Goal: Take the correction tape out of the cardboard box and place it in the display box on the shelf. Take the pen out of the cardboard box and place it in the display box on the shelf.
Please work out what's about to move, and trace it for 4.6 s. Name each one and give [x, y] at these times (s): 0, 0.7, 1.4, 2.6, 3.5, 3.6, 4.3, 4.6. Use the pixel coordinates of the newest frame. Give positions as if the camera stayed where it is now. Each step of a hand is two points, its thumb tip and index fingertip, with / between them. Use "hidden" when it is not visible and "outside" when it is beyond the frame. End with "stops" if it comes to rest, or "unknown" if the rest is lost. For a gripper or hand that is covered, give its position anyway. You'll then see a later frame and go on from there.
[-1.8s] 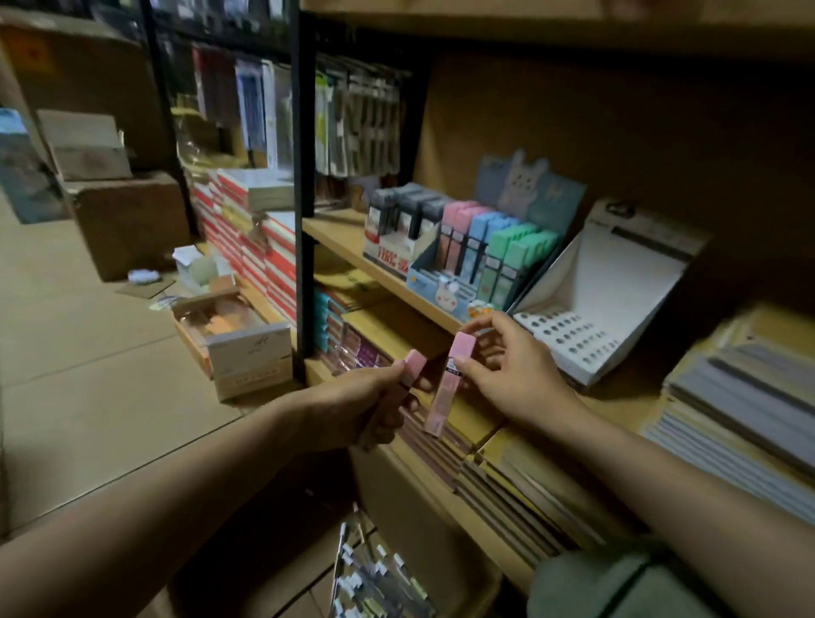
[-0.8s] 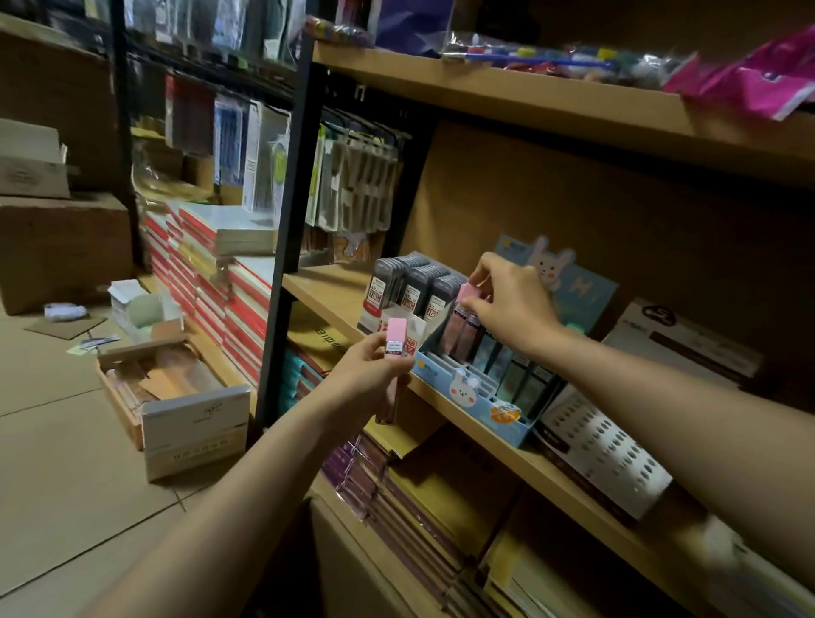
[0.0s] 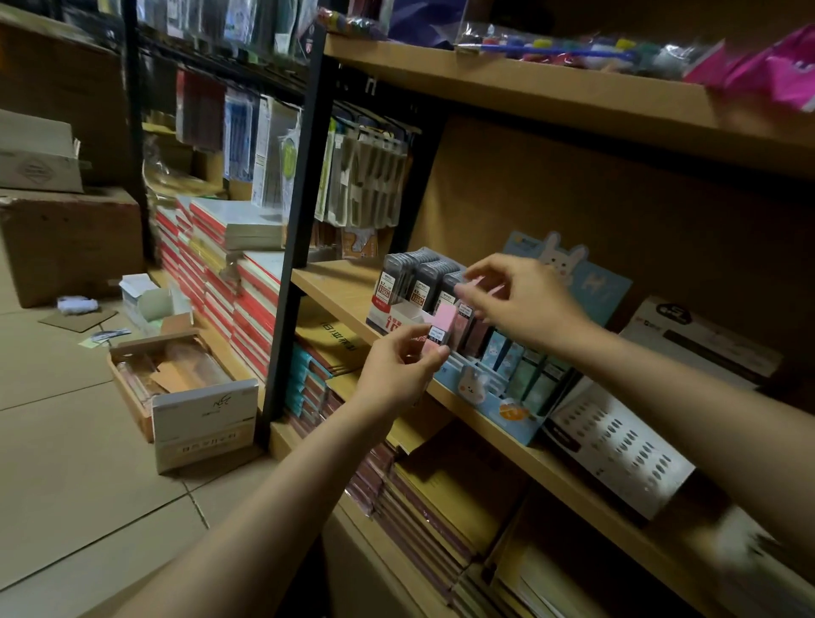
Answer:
pink rectangular stationery case: [433, 344] [480, 326] [480, 325] hidden hidden hidden hidden hidden
left hand: [444, 346]/[441, 321] [458, 405]/[460, 356] [430, 444]/[440, 384] outside outside outside outside outside
right hand: [457, 285]/[462, 279] [490, 288]/[496, 283] [488, 294]/[487, 279] outside/[336, 617] outside outside outside outside

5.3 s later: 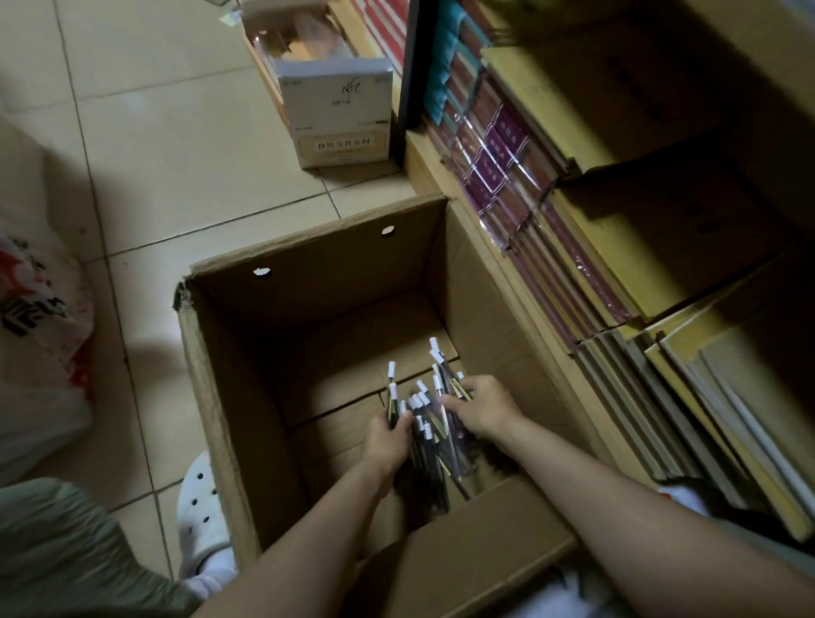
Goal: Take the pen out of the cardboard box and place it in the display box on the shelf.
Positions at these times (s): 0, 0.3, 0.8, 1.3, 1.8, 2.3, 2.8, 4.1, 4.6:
bunch of white-capped pens: [401, 427] [382, 410] [631, 294] outside outside outside hidden outside outside
white-capped pen: hidden [471, 411] [753, 298] outside outside hidden hidden hidden outside
white-capped pen: [452, 378] [490, 365] outside outside outside hidden hidden hidden hidden
left hand: [407, 409]/[413, 411] [389, 382]/[397, 391] outside/[814, 250] outside outside outside unknown
right hand: [440, 397]/[445, 398] [466, 387]/[470, 391] outside/[776, 301] outside outside unknown

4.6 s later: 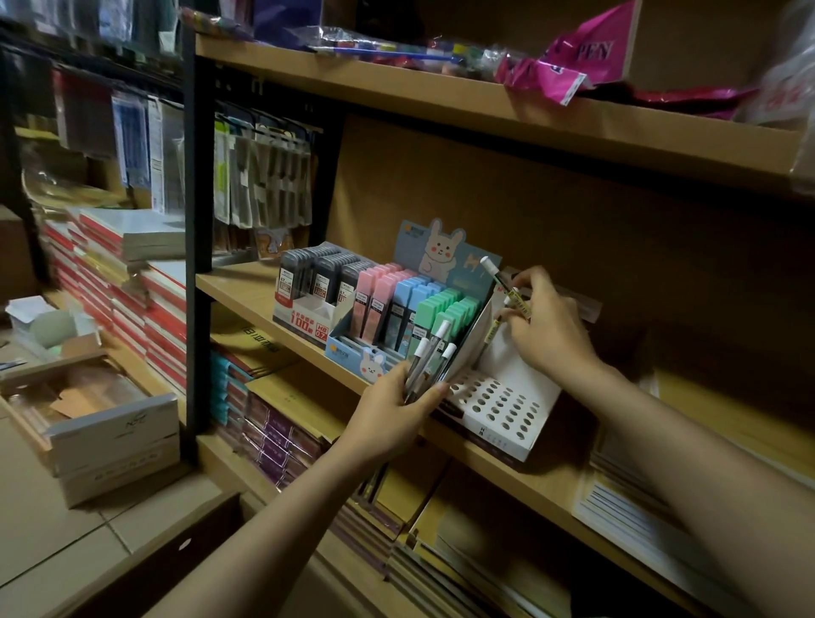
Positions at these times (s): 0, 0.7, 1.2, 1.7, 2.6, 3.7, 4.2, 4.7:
bunch of white-capped pens: [414, 389] [403, 400] [410, 395] [387, 405] [394, 402] [378, 400] [378, 403] [386, 397]
white-capped pen: [516, 297] [521, 317] [480, 332] [494, 325] [482, 343] hidden hidden hidden
white-capped pen: hidden hidden hidden hidden hidden [482, 318] [486, 335] [473, 347]
left hand: [446, 383]/[437, 384] [446, 383]/[440, 378] [459, 363]/[454, 365] [416, 350]/[415, 381] [422, 349]/[421, 374] [411, 342]/[415, 366] [405, 334]/[418, 358] [424, 343]/[422, 350]
right hand: [508, 312]/[510, 285] [514, 290]/[493, 292] [480, 309]/[489, 282] [495, 307]/[511, 268] [491, 316]/[494, 295] [507, 288]/[501, 265] [501, 301]/[499, 285] [485, 317]/[488, 302]

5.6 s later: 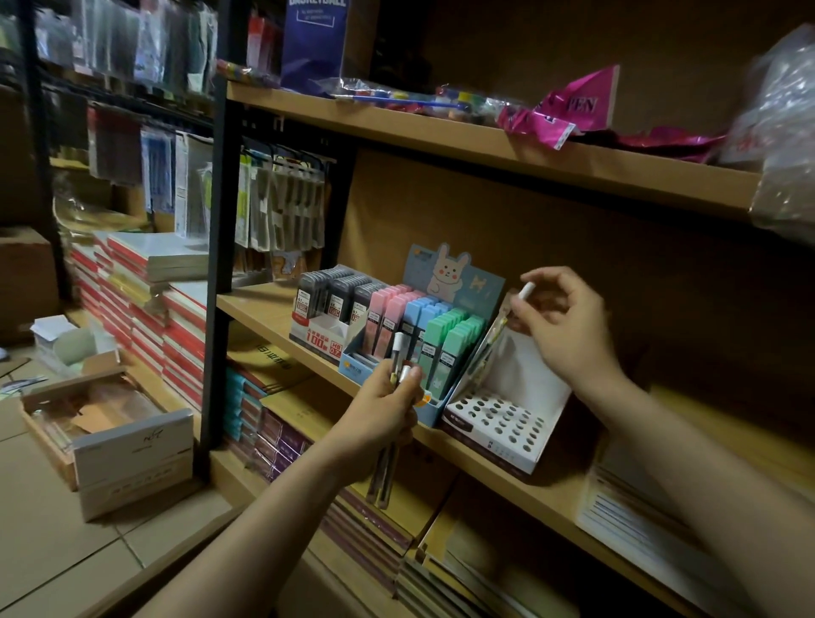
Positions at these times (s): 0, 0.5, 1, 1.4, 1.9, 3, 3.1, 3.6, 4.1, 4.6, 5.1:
bunch of white-capped pens: [388, 420] [393, 424] [402, 425] [409, 422] [417, 432] [424, 425] [423, 422] [425, 420] [430, 432] [436, 442] [426, 428]
white-capped pen: [498, 329] [486, 357] [478, 362] [477, 364] hidden hidden hidden hidden hidden hidden hidden
white-capped pen: hidden hidden hidden hidden hidden hidden hidden hidden [445, 424] [479, 383] [510, 353]
left hand: [422, 368]/[423, 381] [416, 372]/[423, 376] [428, 385]/[436, 381] [451, 386]/[459, 373] [458, 395]/[482, 412] [457, 402]/[465, 406] [452, 399]/[463, 403] [450, 400]/[462, 400] [470, 403]/[492, 399] [473, 410]/[497, 417] [454, 407]/[464, 398]
right hand: [516, 303]/[520, 280] [496, 334]/[493, 313] [488, 335]/[487, 313] [488, 335]/[484, 313] [455, 369]/[455, 366] [510, 327]/[525, 323] [512, 325]/[527, 324] [511, 320]/[516, 315] [469, 351]/[466, 354] [485, 354]/[489, 327] [515, 330]/[528, 318]

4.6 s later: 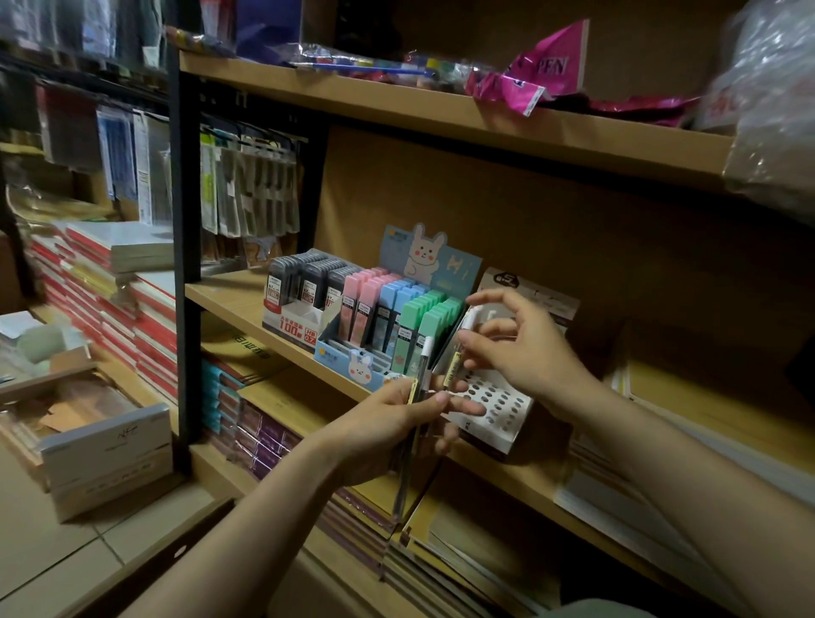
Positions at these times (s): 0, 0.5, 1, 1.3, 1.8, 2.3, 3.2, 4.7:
bunch of white-capped pens: [411, 427] [403, 413] [399, 410] [407, 412] [420, 414] hidden hidden hidden
white-capped pen: [455, 366] [487, 334] [478, 344] [479, 349] hidden hidden hidden hidden
white-capped pen: hidden hidden hidden hidden [430, 386] [475, 324] [476, 347] [471, 350]
white-capped pen: hidden hidden hidden hidden hidden [415, 424] [414, 395] [483, 345]
left hand: [449, 393]/[473, 399] [430, 391]/[441, 382] [441, 385]/[443, 386] [427, 381]/[446, 376] [454, 386]/[467, 366] [445, 406]/[457, 392] [424, 384]/[437, 370] [460, 443]/[468, 401]
right hand: [460, 336]/[464, 308] [491, 310]/[504, 297] [480, 322]/[487, 310] [485, 327]/[490, 308] [434, 335]/[436, 332] [490, 299]/[500, 276] [480, 327]/[488, 318] [493, 321]/[495, 299]

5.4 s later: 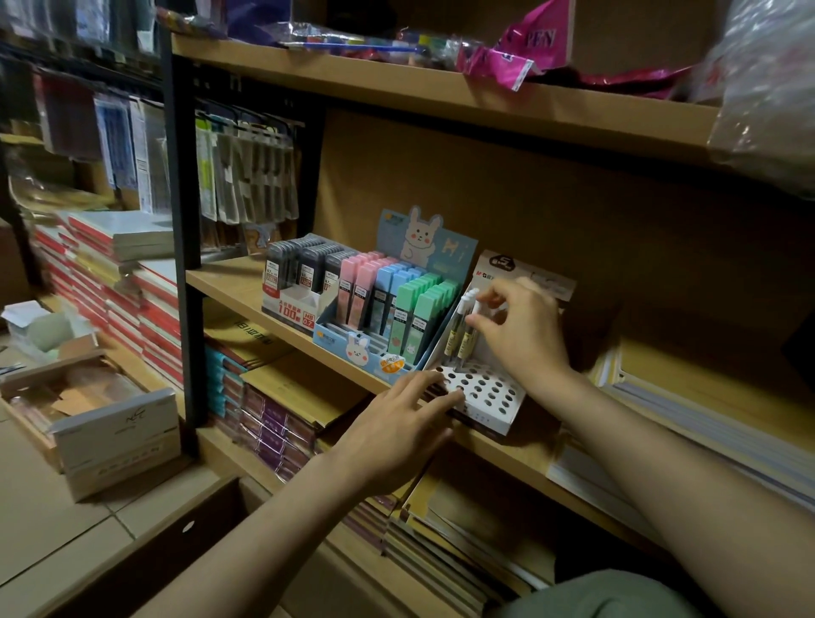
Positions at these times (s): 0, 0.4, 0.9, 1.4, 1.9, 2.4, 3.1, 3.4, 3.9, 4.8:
bunch of white-capped pens: hidden outside outside outside outside outside outside outside outside [337, 515]
small bunch of white-capped pens: hidden hidden outside outside outside outside outside outside [274, 585] [389, 438]
left hand: [451, 428]/[465, 383] [409, 461]/[422, 433] outside outside outside outside outside outside outside [382, 430]/[365, 418]
right hand: [467, 314]/[476, 304] [454, 361]/[451, 337] outside outside outside outside outside outside [290, 601]/[278, 598] [388, 428]/[355, 427]

